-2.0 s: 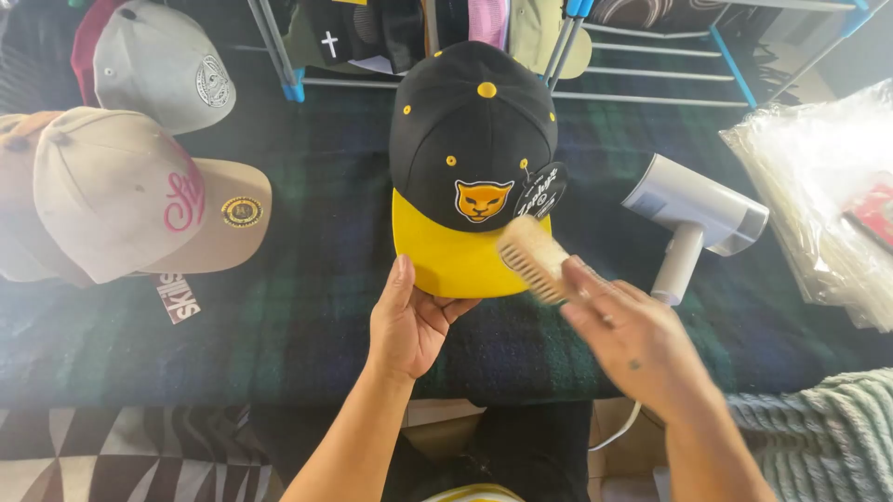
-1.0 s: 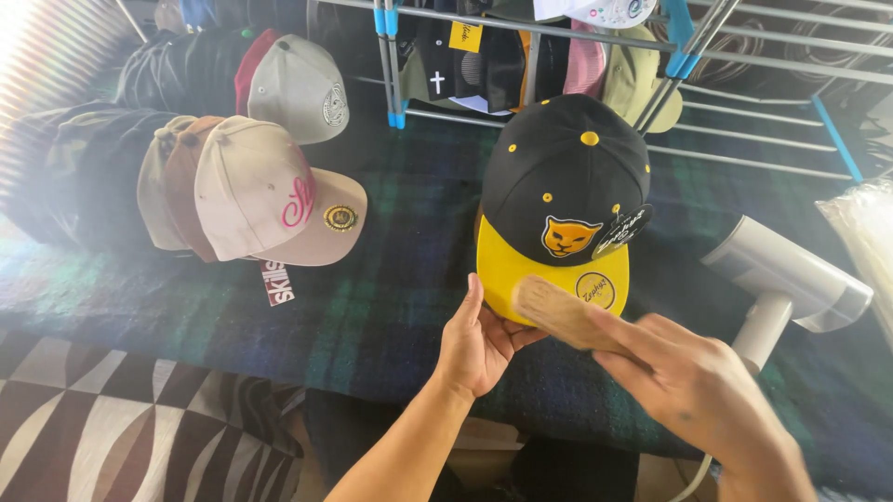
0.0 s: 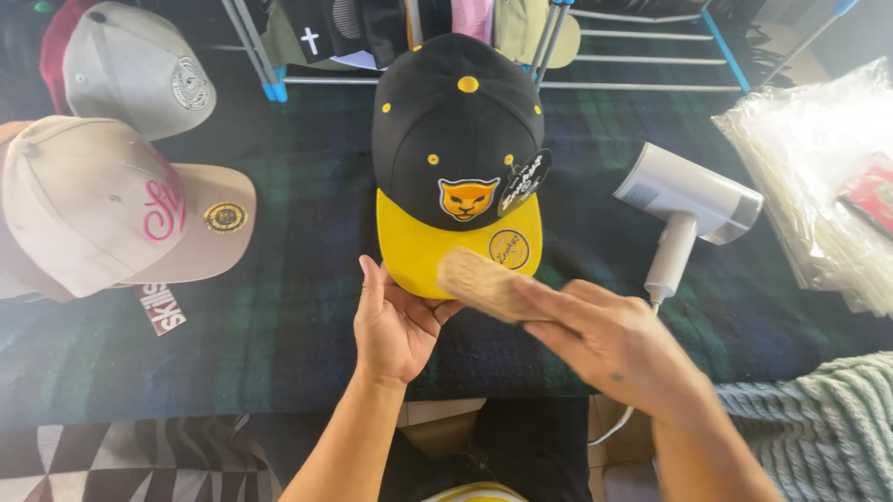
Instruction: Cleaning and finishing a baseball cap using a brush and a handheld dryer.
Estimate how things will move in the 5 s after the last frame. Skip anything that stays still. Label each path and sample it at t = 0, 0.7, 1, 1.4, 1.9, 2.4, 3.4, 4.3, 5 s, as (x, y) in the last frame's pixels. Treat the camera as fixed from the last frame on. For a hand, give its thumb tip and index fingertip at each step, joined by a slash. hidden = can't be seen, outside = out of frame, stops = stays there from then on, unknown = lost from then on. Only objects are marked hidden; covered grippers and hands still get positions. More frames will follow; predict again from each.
wooden brush: (486, 286) (487, 264) (517, 259) (543, 238) (456, 304) (395, 271) (635, 187) (437, 259) (591, 144)
left hand: (355, 258)/(410, 235) (378, 260)/(412, 241) (378, 260)/(413, 240) (369, 261)/(413, 244) (333, 271)/(407, 241) (334, 264)/(403, 236) (380, 259)/(404, 233) (330, 239)/(343, 210) (409, 225)/(366, 182)
right hand: (540, 330)/(519, 285) (533, 289)/(521, 277) (556, 301)/(545, 285) (596, 285)/(575, 263) (499, 323)/(474, 295) (438, 303)/(420, 262) (660, 238)/(664, 205) (489, 280)/(469, 263) (632, 217)/(624, 175)

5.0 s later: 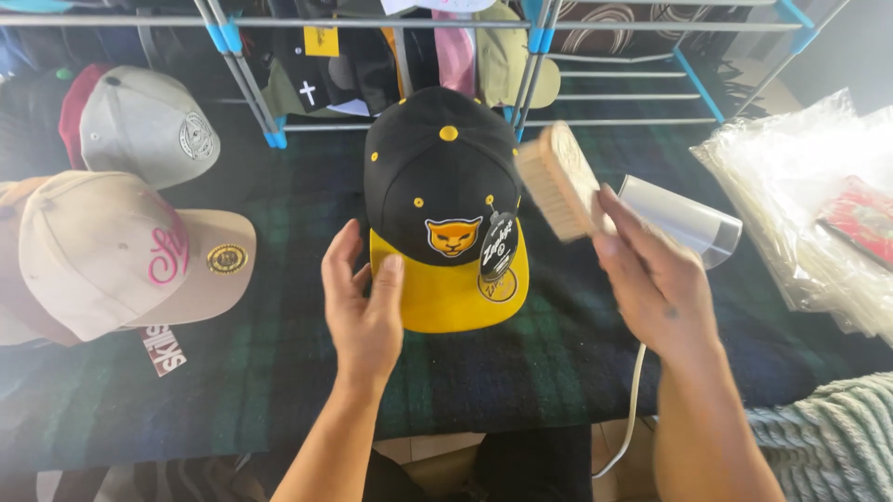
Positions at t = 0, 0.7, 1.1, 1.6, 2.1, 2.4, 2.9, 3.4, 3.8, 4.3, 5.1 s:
wooden brush: (564, 184) (486, 103) (467, 96) (437, 79) (461, 77) (528, 89) (544, 192) (572, 174) (503, 137) (525, 159) (539, 77)
left hand: (398, 264)/(357, 225) (355, 103)/(370, 94) (391, 142)/(403, 130) (353, 122)/(372, 120) (365, 136)/(387, 135) (362, 140)/(383, 147) (356, 158)/(372, 163) (363, 179)/(372, 161) (363, 187)/(369, 166) (362, 189)/(371, 169) (368, 194)/(373, 172)
right hand: (607, 251)/(596, 211) (532, 120)/(517, 110) (520, 98)/(501, 89) (481, 74)/(469, 76) (494, 83)/(489, 115) (559, 113)/(544, 109) (556, 226)/(556, 205) (587, 225)/(591, 191) (535, 192)/(529, 157) (548, 156)/(531, 151) (576, 98)/(557, 85)

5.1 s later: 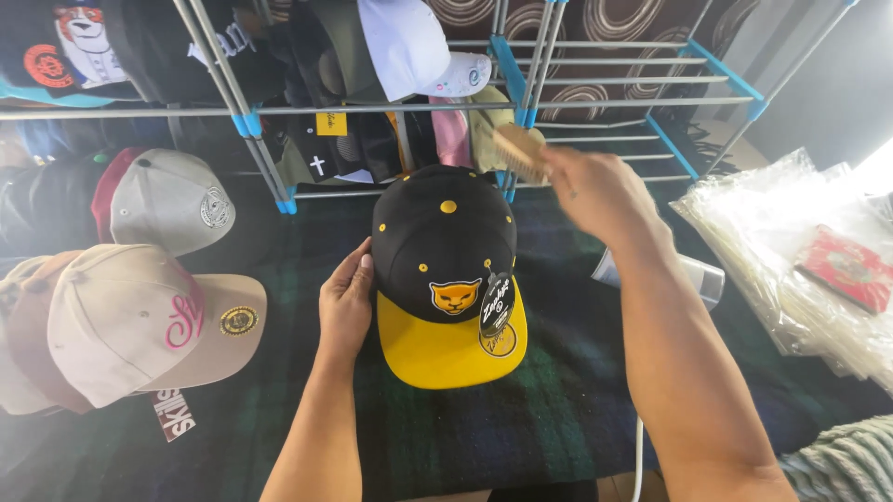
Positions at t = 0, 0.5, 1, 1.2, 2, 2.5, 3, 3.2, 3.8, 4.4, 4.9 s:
wooden brush: (523, 153) (490, 169) (502, 178) (519, 208) (544, 232) (440, 283) (439, 276) (400, 309) (387, 333) (350, 311) (336, 265)
left hand: (372, 260)/(376, 239) (371, 258)/(376, 238) (372, 260)/(376, 241) (375, 256)/(381, 239) (368, 257)/(374, 240) (371, 260)/(374, 242) (359, 257)/(364, 240) (353, 251)/(365, 242) (295, 250)/(353, 242) (272, 254)/(328, 241) (267, 257)/(322, 248)
right hand: (556, 171)/(540, 159) (532, 192)/(515, 169) (534, 202)/(520, 194) (548, 224)/(537, 216) (564, 279)/(559, 251) (495, 327)/(476, 319) (497, 316)/(470, 289) (470, 339)/(445, 318) (451, 359)/(413, 329) (389, 312)/(395, 326) (363, 280)/(377, 287)

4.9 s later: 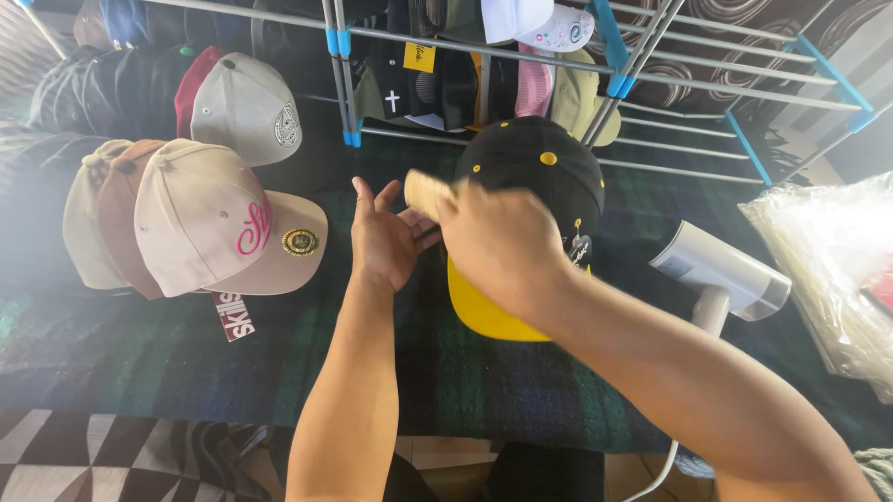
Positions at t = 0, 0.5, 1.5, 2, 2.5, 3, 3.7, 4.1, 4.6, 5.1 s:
wooden brush: (431, 197) (464, 245) (458, 340) (493, 261) (465, 318) (474, 312) (534, 307) (565, 311) (575, 302) (641, 270)
left hand: (353, 179)/(396, 184) (364, 176)/(411, 176) (357, 289)/(432, 270) (361, 286)/(437, 270) (364, 290)/(436, 274) (407, 283)/(470, 277) (437, 298)/(486, 285) (443, 296)/(485, 284) (445, 299)/(482, 287) (444, 302)/(476, 290)
right hand: (456, 216)/(465, 227) (544, 279)/(484, 246) (516, 354)/(492, 346) (540, 300)/(526, 279) (518, 343)/(506, 332) (520, 363)/(508, 322) (577, 347)/(566, 319) (605, 358)/(596, 329) (620, 347)/(603, 349) (671, 315)/(660, 299)

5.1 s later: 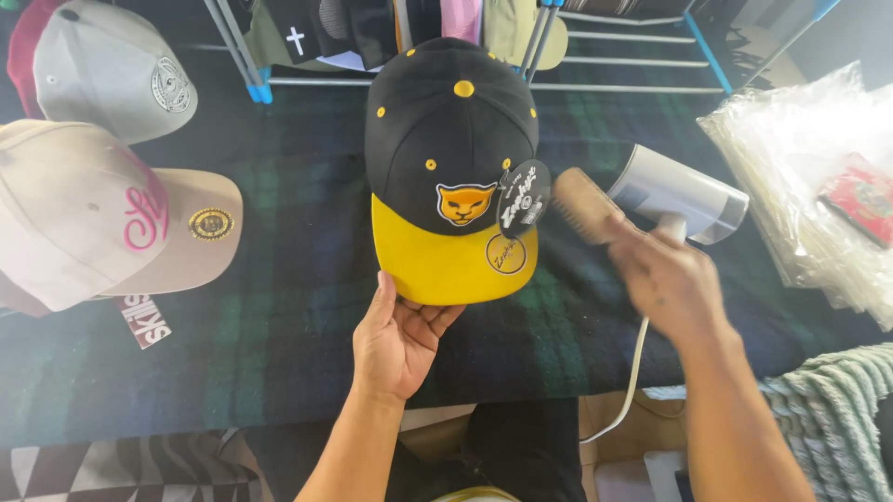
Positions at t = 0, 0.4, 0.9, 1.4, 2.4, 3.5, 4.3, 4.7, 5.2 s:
wooden brush: (589, 208) (560, 218) (467, 246) (412, 266) (604, 163) (630, 123) (660, 124) (527, 79) (554, 155)
left hand: (375, 274)/(411, 255) (389, 271)/(415, 248) (373, 275)/(408, 252) (374, 275)/(405, 248) (395, 274)/(411, 250) (475, 91)/(489, 78) (506, 141)/(498, 132) (454, 293)/(453, 277) (384, 233)/(375, 212)
right hand: (622, 252)/(610, 237) (595, 256)/(584, 233) (520, 285)/(499, 263) (469, 288)/(448, 277) (616, 217)/(626, 185) (633, 182)/(644, 144) (666, 187)/(683, 153) (573, 129)/(569, 85) (569, 186)/(560, 171)

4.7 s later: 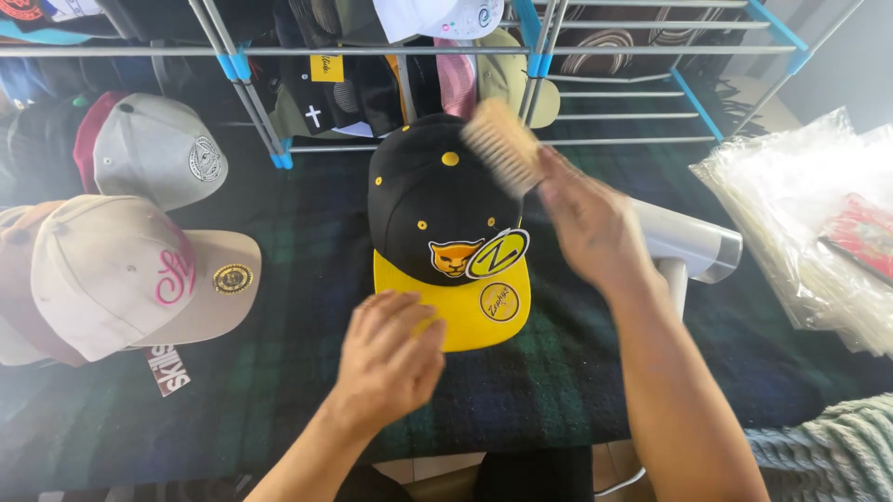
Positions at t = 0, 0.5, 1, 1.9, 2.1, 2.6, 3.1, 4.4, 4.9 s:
wooden brush: (505, 148) (541, 209) (525, 174) (335, 140) (345, 204) (334, 235) (323, 232) (632, 282) (645, 221)
left hand: (443, 343)/(441, 328) (380, 287)/(374, 266) (456, 317)/(446, 256) (313, 157)/(308, 142) (342, 234)/(330, 210) (317, 255)/(318, 239) (307, 254)/(300, 238) (392, 337)/(377, 316) (397, 295)/(394, 273)
right hand: (548, 190)/(544, 151) (556, 238)/(549, 223) (526, 264)/(572, 234) (525, 237)/(524, 223) (515, 241)/(517, 227) (516, 242)/(517, 234) (513, 241)/(512, 237) (641, 330)/(644, 314) (626, 272)/(626, 280)

